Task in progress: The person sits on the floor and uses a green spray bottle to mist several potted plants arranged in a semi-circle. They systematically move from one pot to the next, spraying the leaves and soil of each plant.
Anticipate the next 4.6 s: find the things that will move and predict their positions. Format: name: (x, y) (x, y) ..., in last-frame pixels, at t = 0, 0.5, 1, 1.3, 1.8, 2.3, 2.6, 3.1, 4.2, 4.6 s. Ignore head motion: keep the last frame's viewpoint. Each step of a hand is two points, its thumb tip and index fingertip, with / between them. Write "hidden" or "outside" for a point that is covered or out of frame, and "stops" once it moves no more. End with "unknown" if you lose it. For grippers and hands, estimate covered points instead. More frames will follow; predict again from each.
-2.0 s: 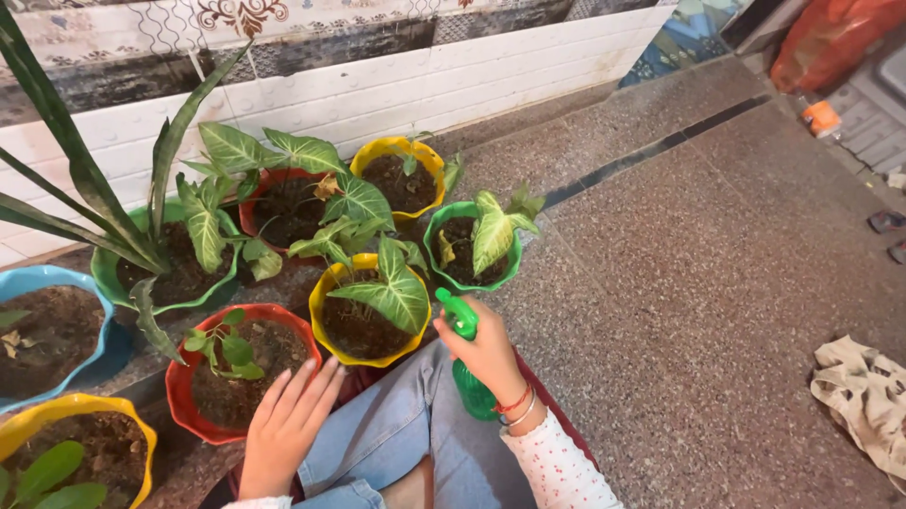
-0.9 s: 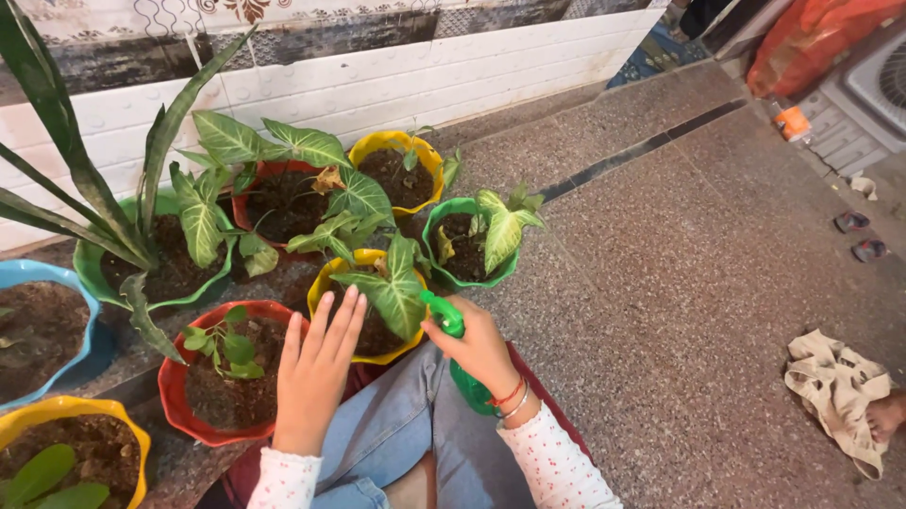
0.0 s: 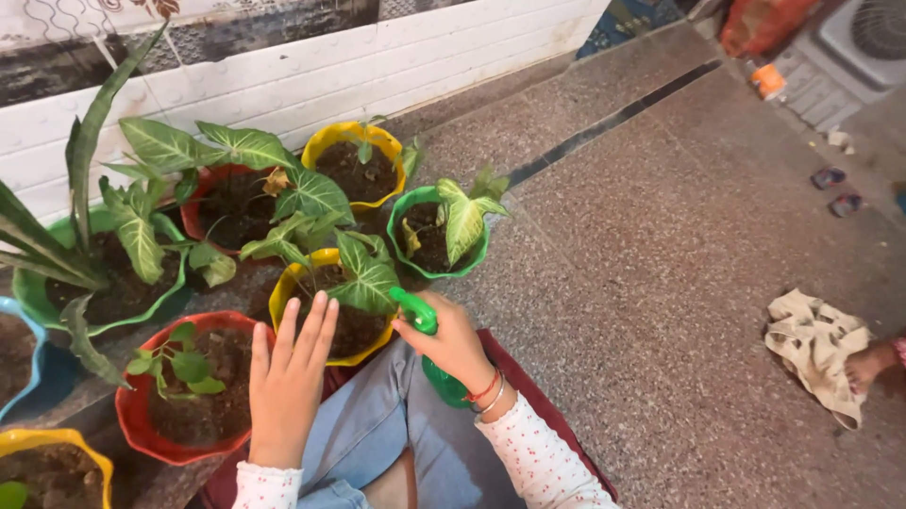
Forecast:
green spray bottle: (436, 351) (440, 361) (442, 358) (444, 358) (439, 366) (460, 375) (455, 379) (456, 371) (321, 435) (316, 431)
left hand: (308, 350)/(328, 301) (326, 341)/(338, 293) (331, 336)/(331, 287) (347, 328)/(323, 282) (337, 326)/(311, 283) (338, 322)/(306, 287) (336, 322)/(306, 287) (337, 327)/(302, 291) (202, 409)/(182, 399) (204, 415)/(188, 402)
right hand: (395, 323)/(401, 311) (400, 330)/(419, 328) (403, 334)/(412, 327) (402, 334)/(415, 331) (396, 348)/(410, 339) (417, 359)/(427, 343) (410, 363)/(427, 350) (413, 355)/(423, 343) (281, 438)/(283, 400) (266, 426)/(276, 412)

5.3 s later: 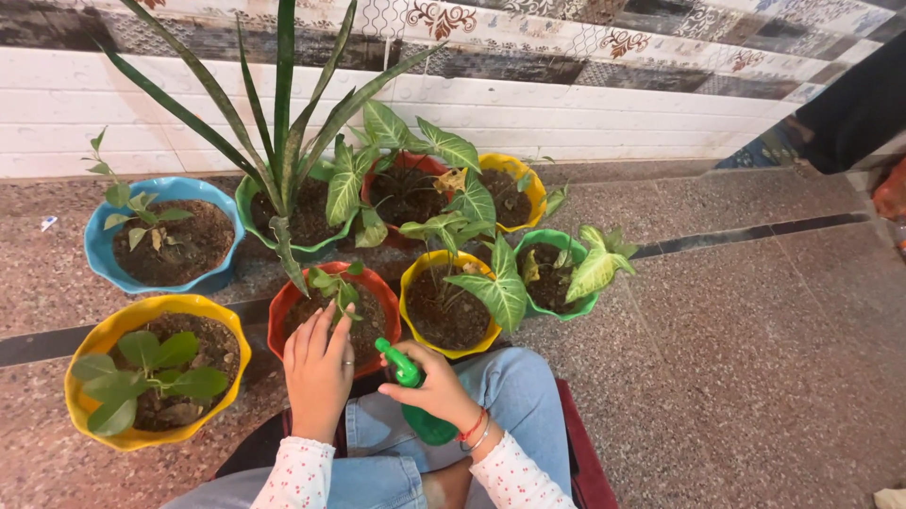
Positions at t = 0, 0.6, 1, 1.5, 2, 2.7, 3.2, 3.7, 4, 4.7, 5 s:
left hand: (343, 339)/(345, 308) (342, 336)/(340, 318) (347, 334)/(342, 326) (344, 324)/(330, 312) (343, 322)/(335, 313) (339, 327)/(333, 317) stops
right hand: (381, 390)/(387, 361) (388, 371)/(400, 369) (378, 383)/(395, 374) (387, 380)/(404, 373) (392, 377)/(398, 371) (378, 389)/(385, 370) (391, 371)/(404, 359) (385, 375)/(398, 361) (387, 374)/(397, 365) (366, 375)/(372, 357) (370, 372)/(376, 355)

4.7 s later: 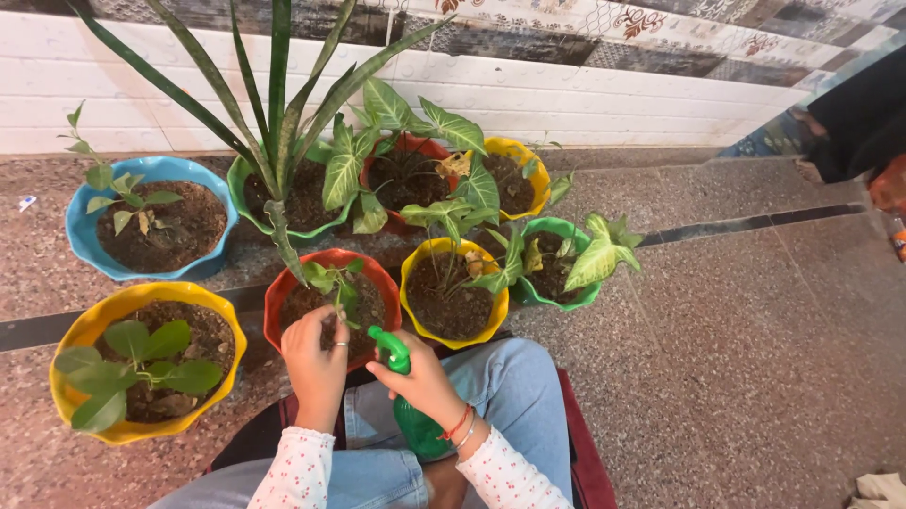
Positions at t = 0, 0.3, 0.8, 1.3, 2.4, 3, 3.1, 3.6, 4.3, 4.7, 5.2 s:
right hand: (368, 367)/(374, 349) (372, 365)/(377, 347) (374, 362)/(381, 358) (372, 367)/(381, 359) (373, 366)/(381, 360) (371, 371)/(382, 363) (372, 371)/(380, 359) (378, 370)/(387, 363) (380, 359)/(391, 353) (378, 364)/(391, 360) (375, 365)/(391, 361)

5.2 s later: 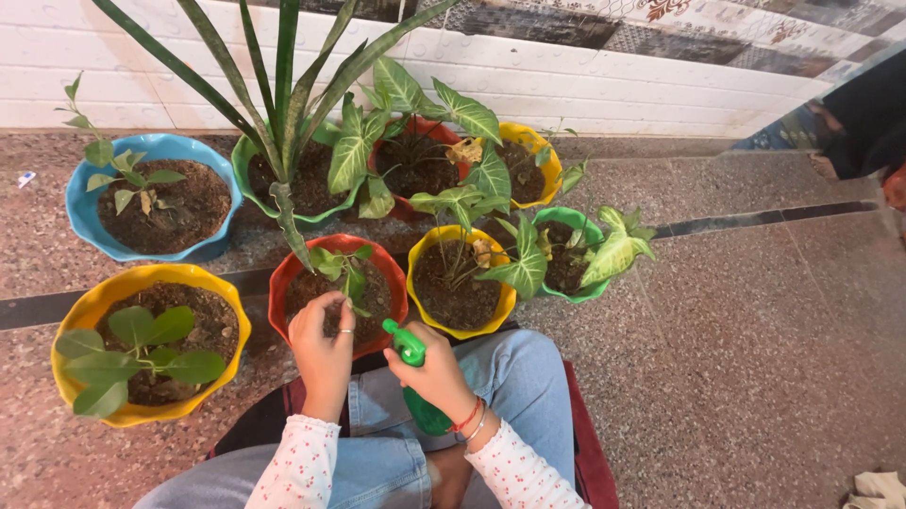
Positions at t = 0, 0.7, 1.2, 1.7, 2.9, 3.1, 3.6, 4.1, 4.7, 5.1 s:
green spray bottle: (419, 376) (418, 377) (416, 380) (413, 386) (414, 355) (412, 353) (420, 349) (426, 383) stops
right hand: (383, 353)/(399, 350) (382, 356)/(394, 350) (382, 356)/(390, 341) (379, 366)/(393, 354) (382, 327)/(391, 323) (378, 320)/(394, 324) (391, 321)/(400, 316) (389, 353)/(399, 351) (392, 355)/(399, 351) (391, 362)/(397, 351)

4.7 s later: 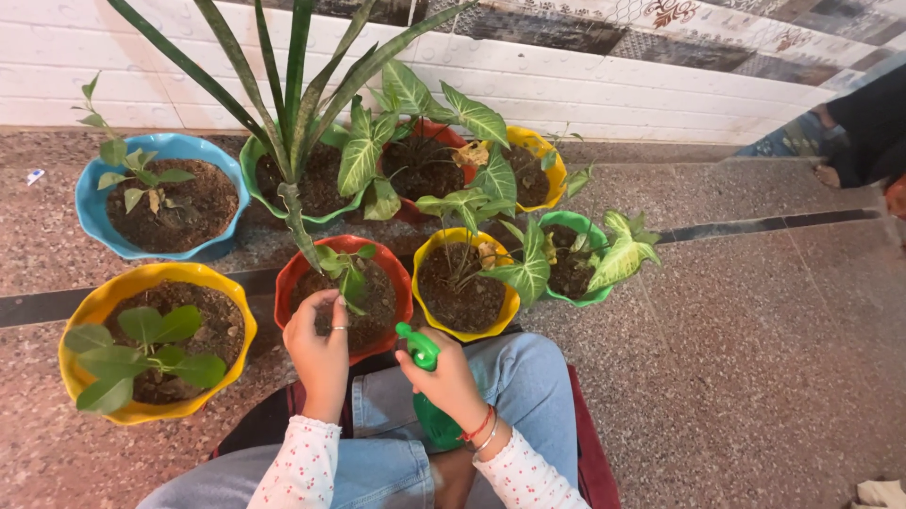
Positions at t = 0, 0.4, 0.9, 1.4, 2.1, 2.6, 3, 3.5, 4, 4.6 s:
green spray bottle: (432, 385) (429, 385) (421, 389) (421, 387) (414, 383) (411, 370) (410, 371) (413, 369) (417, 367) (411, 398)
left hand: (341, 301)/(334, 295) (339, 301)/(333, 296) (339, 301)/(333, 295) (340, 302)/(334, 296) (339, 303)/(333, 295) (341, 303)/(335, 297) (341, 303)/(335, 297) (342, 304)/(336, 297) (342, 303)/(336, 297) (347, 320)/(341, 312)
right hand: (396, 356)/(403, 353) (396, 363)/(401, 352) (386, 367)/(388, 350) (384, 362)/(392, 347) (377, 357)/(392, 354) (378, 344)/(390, 342) (375, 345)/(397, 343) (385, 345)/(394, 336) (382, 338)/(394, 336) (377, 375)/(384, 363)

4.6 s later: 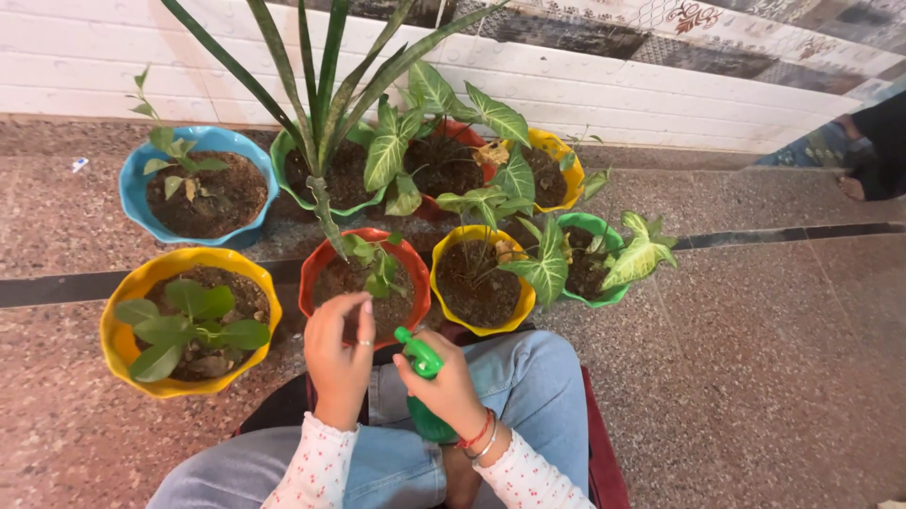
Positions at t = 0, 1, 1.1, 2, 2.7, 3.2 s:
green spray bottle: (428, 386) (331, 451) (330, 453) (301, 450) (311, 445) (324, 442)
left hand: (369, 307)/(363, 300) (142, 322)/(136, 317) (144, 321)/(137, 318) (154, 325)/(139, 321) (115, 333)/(99, 332) (89, 338)/(75, 339)
right hand: (396, 363)/(402, 352) (297, 439)/(292, 395) (295, 445)/(288, 410) (255, 435)/(275, 425) (270, 423)/(270, 410) (281, 402)/(287, 405)

